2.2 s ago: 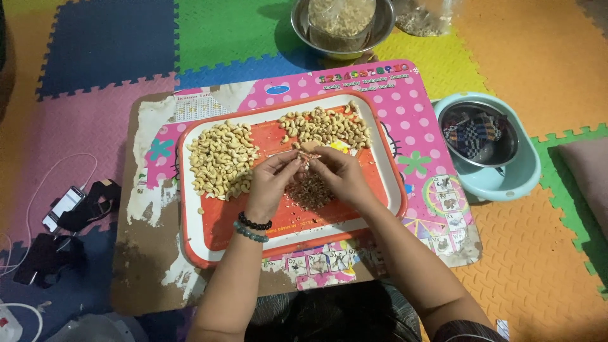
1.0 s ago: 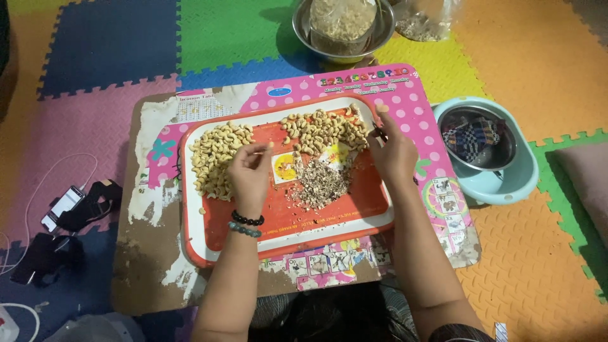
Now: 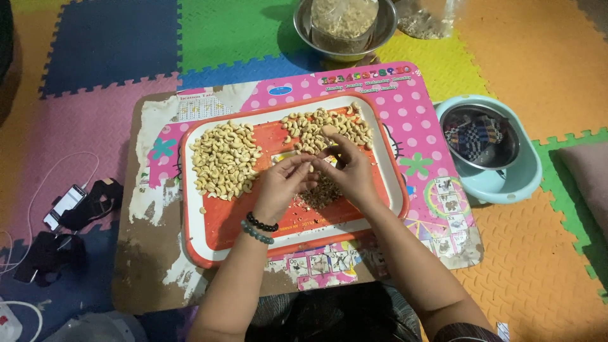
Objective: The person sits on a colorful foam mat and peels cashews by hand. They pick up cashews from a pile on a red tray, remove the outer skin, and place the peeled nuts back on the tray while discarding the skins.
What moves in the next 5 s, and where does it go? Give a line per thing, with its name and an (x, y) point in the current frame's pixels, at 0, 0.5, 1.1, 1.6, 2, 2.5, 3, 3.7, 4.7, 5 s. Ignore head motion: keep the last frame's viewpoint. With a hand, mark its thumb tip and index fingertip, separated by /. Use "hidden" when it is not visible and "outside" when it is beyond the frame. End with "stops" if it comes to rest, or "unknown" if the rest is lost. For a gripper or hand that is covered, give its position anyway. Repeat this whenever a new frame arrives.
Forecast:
cashew nut: (311, 167) (299, 156) stops
small peeling knife: (333, 154) (312, 156) (309, 160) (309, 161) (309, 160) (311, 159) hidden hidden hidden hidden
left hand: (306, 164)/(310, 157) (303, 161)/(294, 153) (306, 164)/(295, 150) (302, 159)/(296, 148) (303, 159)/(297, 150) stops
right hand: (312, 163)/(327, 134) (316, 164)/(314, 150) (311, 167)/(309, 158) (308, 167)/(309, 158) (307, 165)/(307, 155) (313, 162)/(311, 157) (310, 166)/(307, 160) (312, 169)/(309, 161) (312, 164)/(312, 154) (309, 166)/(308, 159)

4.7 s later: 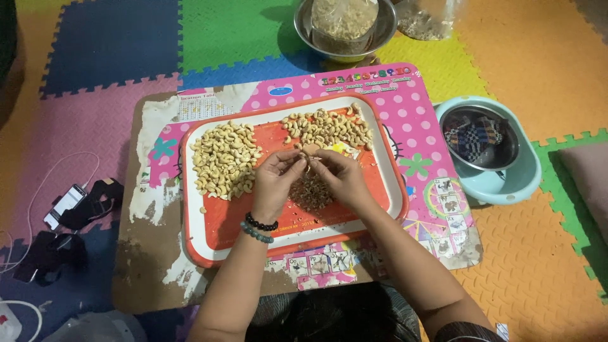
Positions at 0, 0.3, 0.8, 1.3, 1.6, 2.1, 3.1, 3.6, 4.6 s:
small peeling knife: hidden hidden hidden hidden hidden hidden (316, 155) (312, 157) (330, 151)
left hand: (306, 161)/(299, 151) (304, 160)/(297, 154) (302, 159)/(296, 154) (305, 160)/(297, 150) (305, 163)/(298, 153) (304, 164)/(297, 153) (301, 160)/(299, 149) (297, 158)/(298, 152) (286, 154)/(281, 144)
right hand: (312, 163)/(312, 154) (309, 165)/(308, 159) (307, 165)/(308, 153) (311, 166)/(312, 154) (316, 169)/(311, 159) (311, 166)/(312, 155) (316, 159)/(316, 149) (310, 165)/(312, 148) (326, 154)/(324, 144)

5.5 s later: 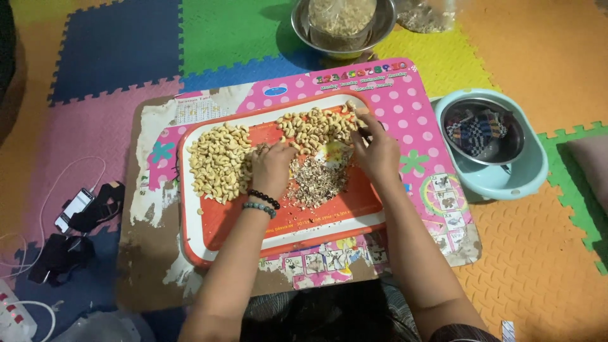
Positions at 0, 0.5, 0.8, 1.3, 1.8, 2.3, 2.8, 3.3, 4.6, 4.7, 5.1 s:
small peeling knife: (363, 132) (350, 140) (332, 151) (325, 156) (330, 151) (305, 156) hidden hidden (317, 155) (321, 151) (342, 140)
left hand: (288, 157)/(298, 149) (300, 157)/(299, 160) (305, 158)/(304, 150) (306, 167)/(304, 161) (302, 163)/(302, 155) (296, 155)/(294, 150) (300, 157)/(297, 154) (305, 158)/(301, 156) (293, 156)/(296, 157) (290, 154)/(293, 156) (262, 143)/(264, 137)
right hand: (354, 133)/(359, 116) (338, 141)/(343, 122) (312, 158)/(323, 130) (305, 166)/(323, 136) (311, 161)/(323, 131) (312, 164)/(306, 151) (307, 166)/(306, 160) (307, 164)/(307, 162) (313, 160)/(314, 151) (317, 155)/(318, 145) (336, 141)/(336, 134)

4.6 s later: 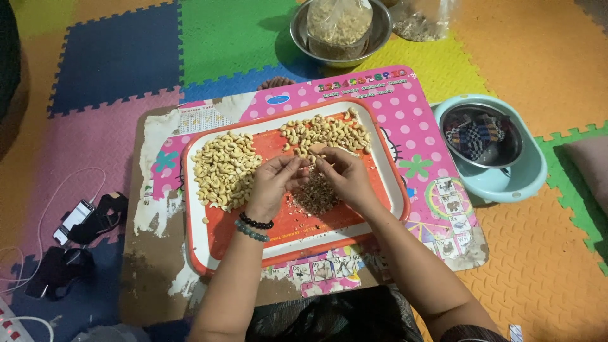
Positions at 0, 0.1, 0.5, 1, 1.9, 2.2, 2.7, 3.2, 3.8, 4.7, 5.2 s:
small peeling knife: (320, 158) (324, 153) (344, 142) (323, 152) (336, 148) (339, 143) (309, 161) (310, 160) hidden hidden hidden
left hand: (297, 158)/(300, 159) (295, 157)/(297, 159) (267, 147)/(268, 141) (287, 150)/(290, 137) (334, 216)/(335, 212) (322, 180)/(326, 170) (298, 160)/(300, 149) (298, 161)/(299, 153) (300, 161)/(300, 154) stops
right hand: (317, 162)/(318, 153) (320, 157)/(321, 148) (339, 143)/(339, 136) (320, 159)/(318, 149) (330, 149)/(330, 143) (337, 144)/(335, 135) (311, 167)/(309, 156) (309, 164)/(308, 152) (316, 163)/(314, 155) (315, 164)/(309, 159) (313, 165)/(310, 158)

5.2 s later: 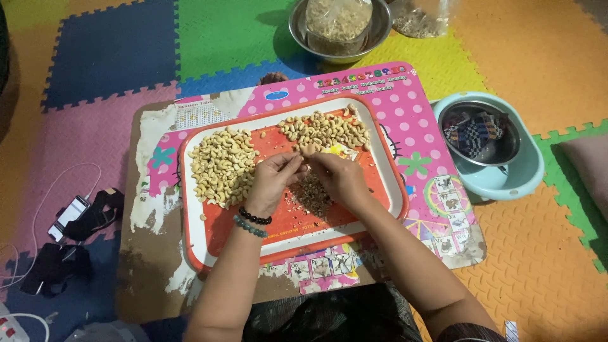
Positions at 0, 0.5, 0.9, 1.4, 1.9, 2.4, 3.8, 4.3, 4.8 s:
small peeling knife: hidden (329, 145) (329, 145) (329, 156) (324, 153) (319, 150) (309, 160) hidden hidden
left hand: (298, 157)/(301, 156) (263, 142)/(266, 130) (279, 134)/(280, 127) (306, 158)/(304, 154) (307, 163)/(308, 163) (295, 154)/(298, 155) stops
right hand: (313, 163)/(310, 156) (330, 147)/(327, 139) (328, 148)/(327, 140) (310, 162)/(322, 142) (310, 165)/(320, 141) (323, 157)/(317, 144) (314, 165)/(310, 159) stops

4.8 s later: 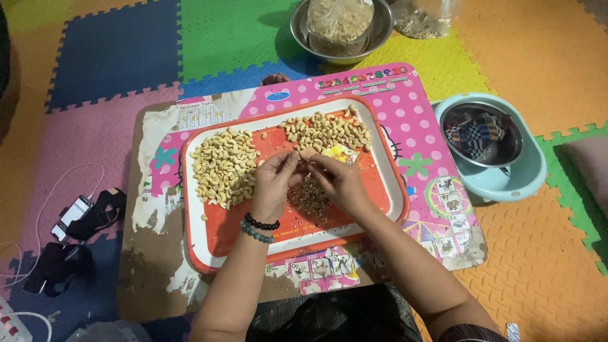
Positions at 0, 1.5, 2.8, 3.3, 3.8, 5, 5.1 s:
left hand: (297, 153)/(299, 154) (297, 157)/(297, 149) (308, 158)/(298, 146) (310, 161)/(303, 151) (310, 160)/(303, 150) (312, 163)/(303, 153) (312, 165)/(303, 151)

